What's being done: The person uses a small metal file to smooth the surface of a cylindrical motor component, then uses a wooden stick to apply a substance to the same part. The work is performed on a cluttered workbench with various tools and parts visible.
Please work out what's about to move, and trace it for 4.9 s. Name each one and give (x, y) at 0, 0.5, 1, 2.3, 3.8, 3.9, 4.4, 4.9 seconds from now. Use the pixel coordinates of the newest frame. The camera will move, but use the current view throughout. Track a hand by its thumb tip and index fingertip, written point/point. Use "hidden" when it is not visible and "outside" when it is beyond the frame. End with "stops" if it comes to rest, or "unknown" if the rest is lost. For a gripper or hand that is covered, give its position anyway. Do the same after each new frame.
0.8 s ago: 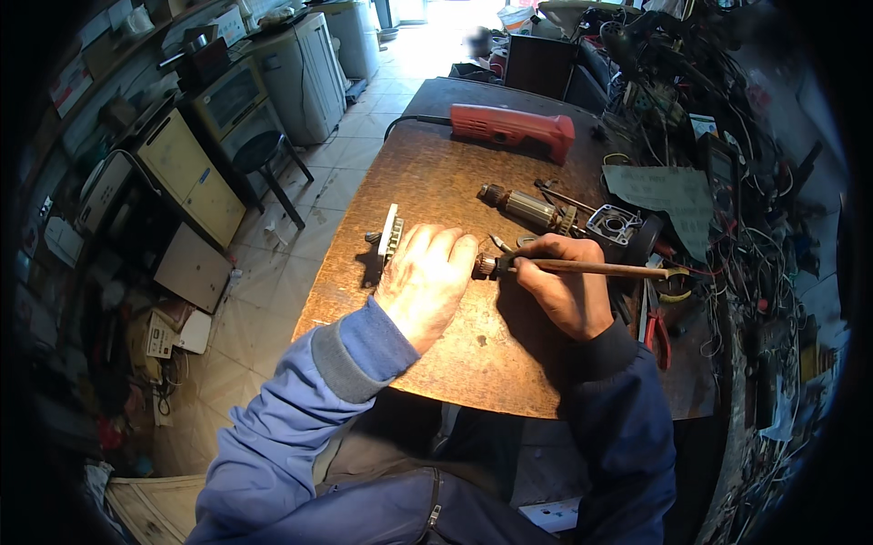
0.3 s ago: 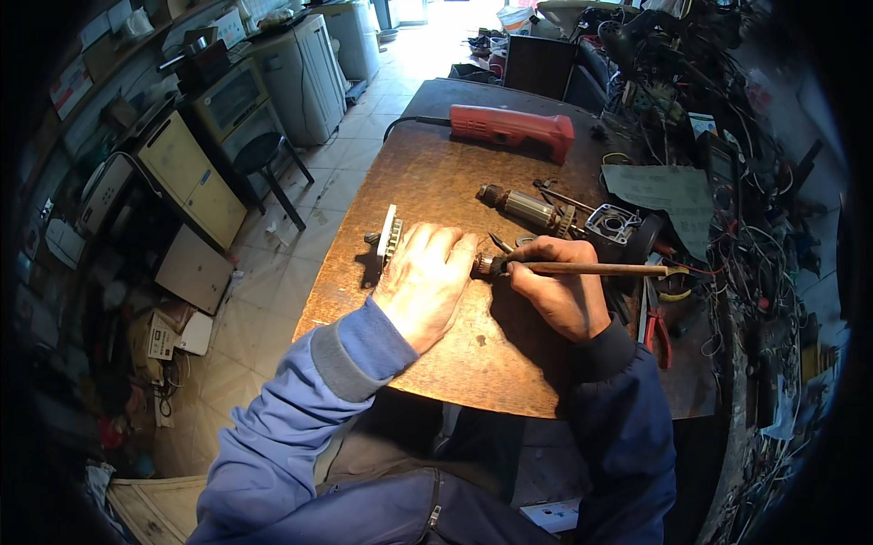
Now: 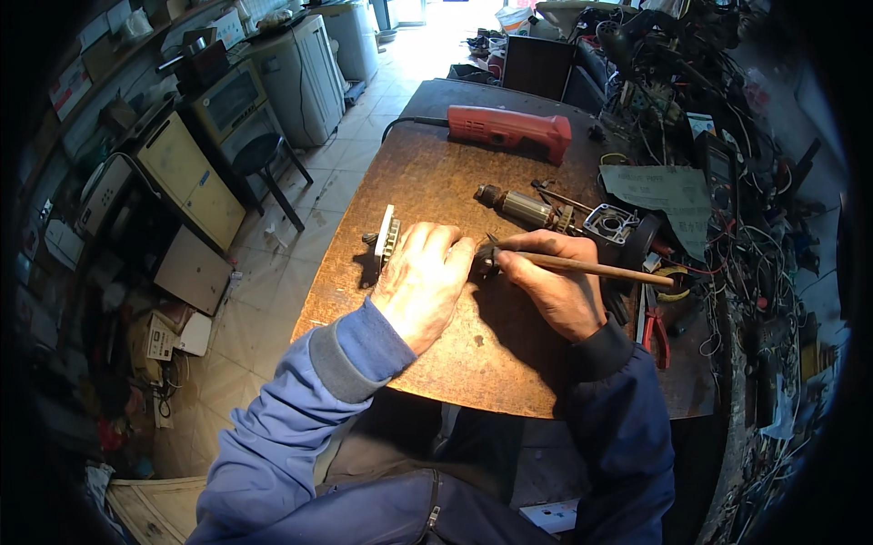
long thin stick-like file tool: (584, 266) (579, 270) (594, 267) (589, 290) (573, 291) (563, 294) (572, 288) (567, 284)
right hand: (501, 262)/(495, 255) (506, 266)/(501, 257) (516, 261)/(508, 250) (508, 275)/(502, 261) (489, 272)/(489, 261) (487, 273)/(490, 264) (491, 272)/(492, 260) (498, 272)/(498, 261)

